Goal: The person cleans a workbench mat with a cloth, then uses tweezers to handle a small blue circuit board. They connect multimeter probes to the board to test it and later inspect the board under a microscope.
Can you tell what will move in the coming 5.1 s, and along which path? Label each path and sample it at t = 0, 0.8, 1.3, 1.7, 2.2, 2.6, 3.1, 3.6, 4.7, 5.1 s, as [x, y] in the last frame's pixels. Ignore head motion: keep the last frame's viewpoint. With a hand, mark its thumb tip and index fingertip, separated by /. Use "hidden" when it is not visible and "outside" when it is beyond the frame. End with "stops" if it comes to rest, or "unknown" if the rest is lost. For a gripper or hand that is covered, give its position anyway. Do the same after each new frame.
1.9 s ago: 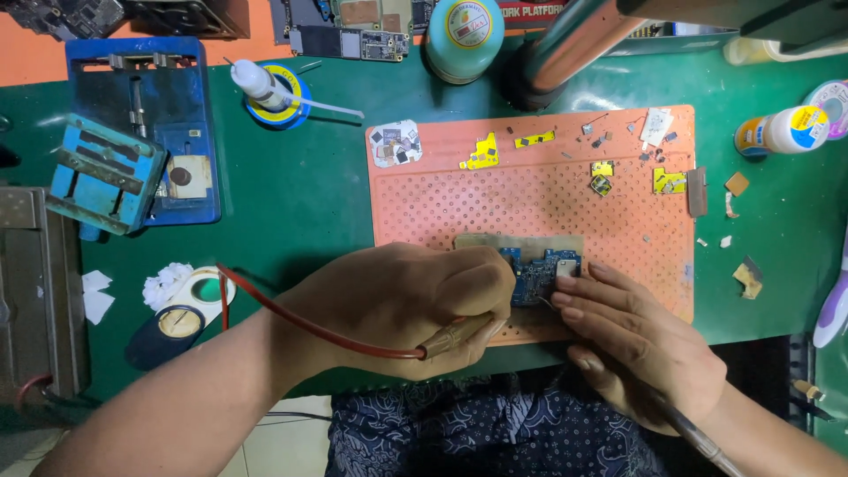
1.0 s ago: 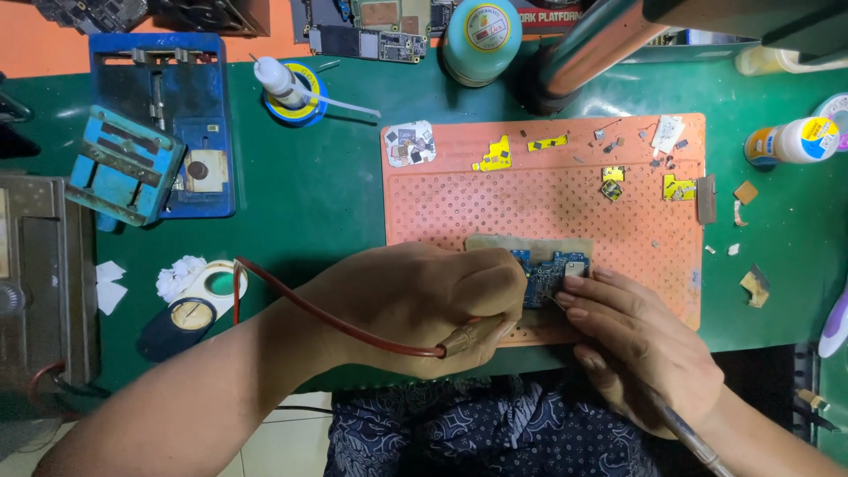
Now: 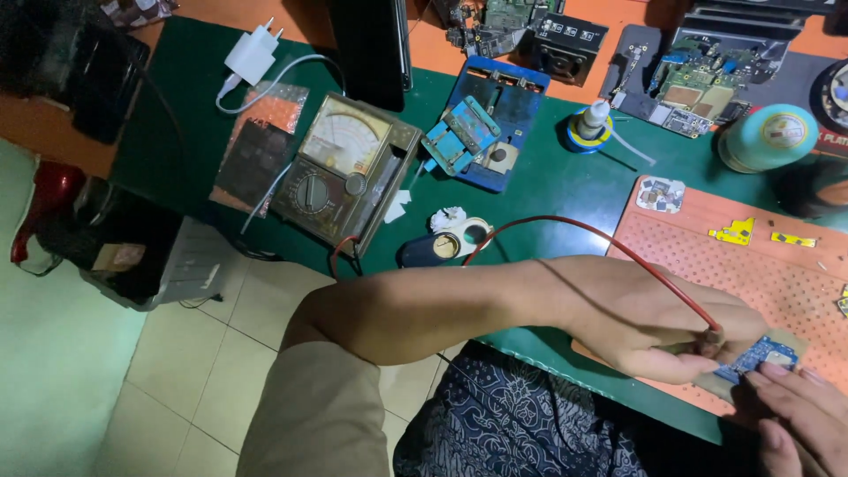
red multimeter probe: [716, 343] [694, 344] [698, 345] [714, 346] [703, 346] [697, 344] [697, 343] [706, 346] [670, 353] [676, 348]
black multimeter probe: [790, 437] outside outside [806, 475] outside outside outside outside outside outside
left hand: [704, 363]/[698, 360] [707, 360]/[708, 357] [711, 365]/[708, 356] [711, 361]/[707, 354] [723, 370]/[706, 355] [715, 361]/[710, 356] [713, 358]/[707, 353] [719, 366]/[708, 354] [704, 346]/[695, 348] [719, 337]/[702, 341]
right hand: [772, 420]/[765, 387] [772, 429]/[766, 398] [765, 426]/[762, 394] [762, 432]/[764, 395] [762, 426]/[758, 393] [763, 424]/[763, 391] [767, 429]/[762, 391] [757, 429]/[752, 389] [833, 474]/[847, 421] [828, 413]/[830, 418]

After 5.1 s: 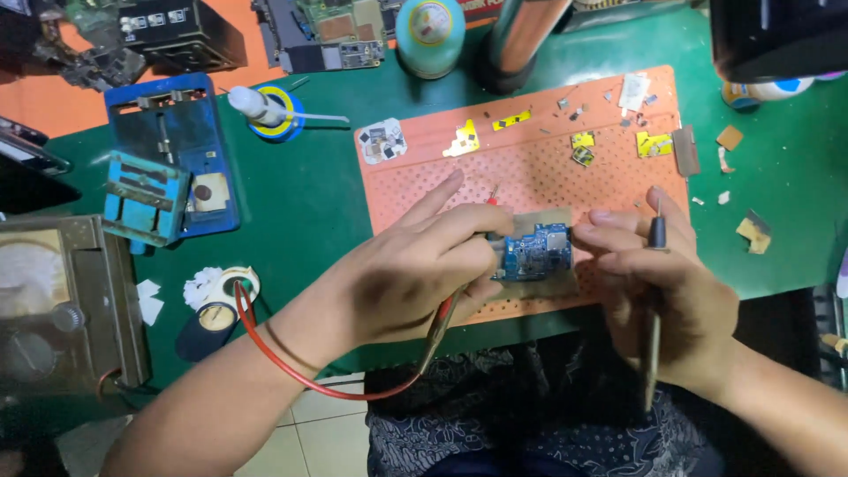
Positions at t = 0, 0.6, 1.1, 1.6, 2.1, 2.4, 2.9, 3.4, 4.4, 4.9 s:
red multimeter probe: [448, 305] [445, 325] [445, 325] [438, 320] stops
black multimeter probe: [653, 302] [629, 297] [630, 301] [624, 298] [620, 296] [623, 298] stops
left hand: [480, 268]/[462, 286] [487, 275]/[483, 274] [487, 274]/[534, 236] [473, 266]/[465, 274] [475, 258]/[476, 267] [478, 264]/[467, 273] [477, 264]/[464, 271] [478, 266]/[463, 274] [474, 263]/[457, 271] [478, 255]/[486, 265]
right hand: [605, 271]/[608, 274] [565, 280]/[597, 274] [568, 278]/[597, 273] [567, 275]/[587, 258] [564, 276]/[586, 258] [567, 278]/[588, 261] [565, 280]/[589, 263] [565, 284]/[589, 260] [571, 288]/[591, 261] [572, 283]/[588, 259]

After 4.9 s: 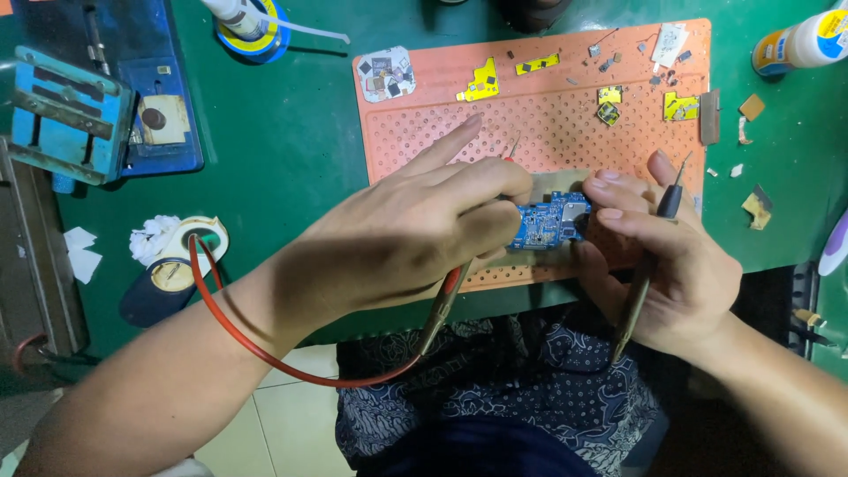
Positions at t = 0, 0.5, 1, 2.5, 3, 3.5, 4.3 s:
red multimeter probe: [452, 281] [450, 282] [449, 282] [439, 289] [447, 263] [433, 300] outside
black multimeter probe: [647, 265] [646, 264] [647, 267] [652, 274] [697, 305] outside outside
left hand: [514, 208]/[510, 223] [517, 211]/[525, 223] [509, 213]/[526, 219] [498, 229]/[523, 215] [516, 257]/[483, 246] [535, 245]/[486, 259] [495, 456]/[470, 450]
right hand: [585, 249]/[609, 224] [586, 247]/[610, 223] [585, 250]/[612, 227] [588, 246]/[623, 231] [595, 248]/[603, 222] [688, 459]/[712, 396] [630, 426]/[646, 411]

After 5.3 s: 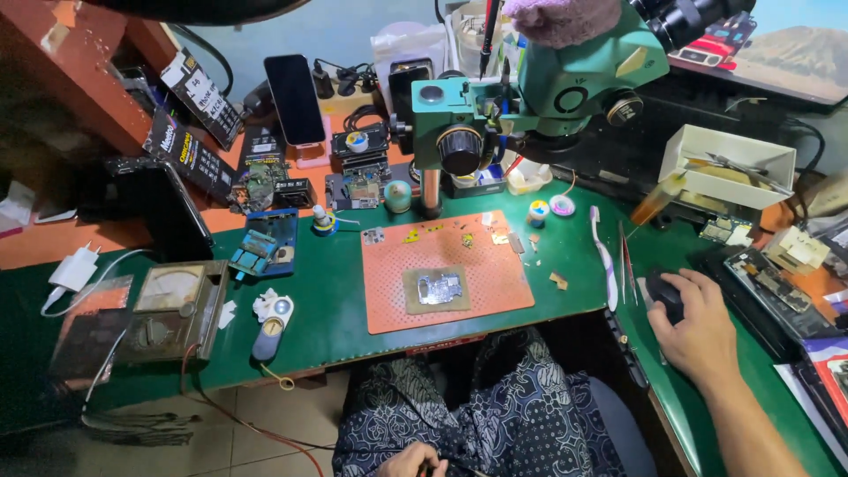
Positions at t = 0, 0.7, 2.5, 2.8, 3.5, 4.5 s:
small blue circuit board: [439, 288] [439, 288] [439, 288] [439, 288] [443, 287] [487, 269]
black multimeter probe: [472, 472] [476, 474] outside outside outside hidden
black computer mouse: [668, 297] [668, 299] [670, 297] [677, 299] [666, 296] [613, 243]
right hand: [657, 305]/[665, 279] [658, 306]/[659, 283] [656, 304]/[678, 267] [659, 300]/[685, 268] [640, 323]/[654, 285] [492, 284]/[508, 250]

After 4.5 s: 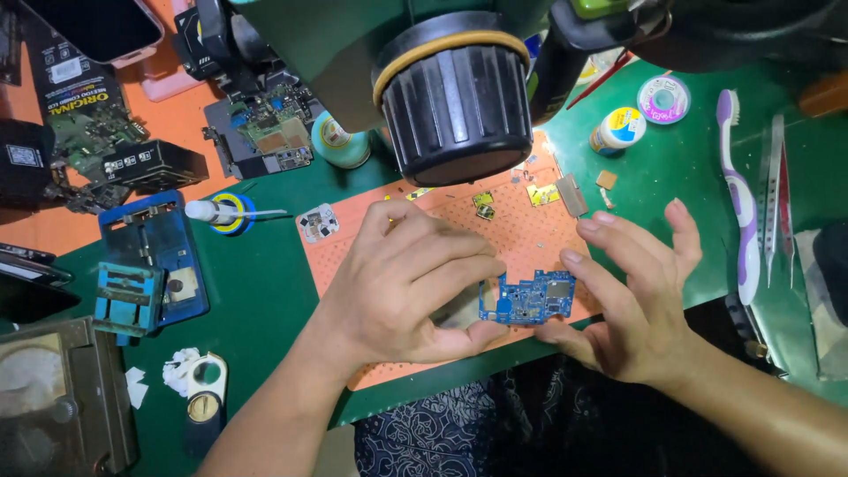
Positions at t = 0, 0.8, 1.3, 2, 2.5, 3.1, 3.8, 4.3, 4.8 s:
left hand: [512, 314]/[498, 265] [520, 337]/[507, 265] [521, 339]/[507, 267] [516, 331]/[503, 268] [522, 337]/[503, 270] [500, 288]/[492, 317] [494, 280]/[496, 322] [476, 273]/[472, 317] [497, 288]/[491, 321]
right hand: [542, 331]/[570, 260] [555, 334]/[574, 259] [556, 333]/[570, 259] [553, 332]/[570, 260] [555, 335]/[567, 260] [566, 324]/[571, 293] [557, 338]/[560, 268] stops

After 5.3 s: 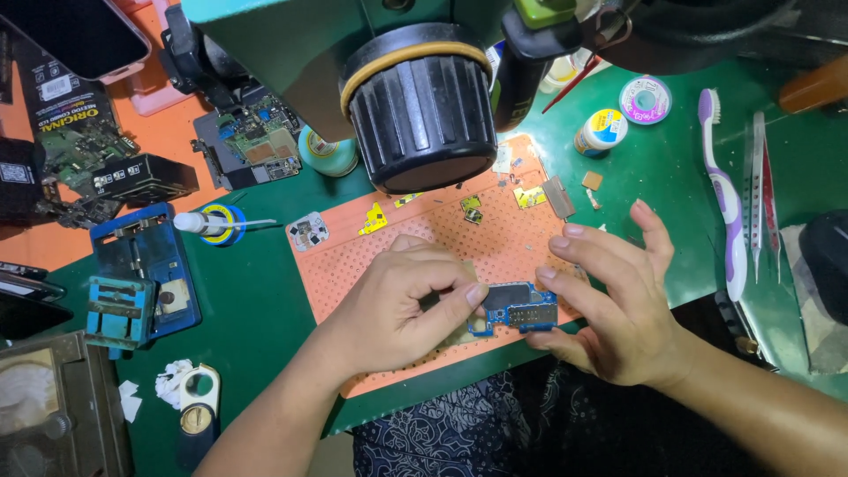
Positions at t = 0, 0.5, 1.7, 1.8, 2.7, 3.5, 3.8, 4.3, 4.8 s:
small blue circuit board: [515, 307] [516, 307] [513, 308] [513, 308] [526, 294] [528, 307] stops
left hand: [482, 289]/[474, 321] [483, 285]/[471, 321] [482, 288]/[472, 318] [483, 288]/[472, 320] [501, 318]/[512, 251] [505, 355]/[504, 274] [504, 358]/[501, 276] stops
right hand: [534, 341]/[545, 276] [533, 342]/[546, 280] [534, 345]/[540, 273] [534, 345]/[539, 273] [537, 331]/[559, 262] [554, 337]/[559, 263] [554, 338]/[557, 262] [559, 340]/[556, 261] [552, 337]/[555, 263]

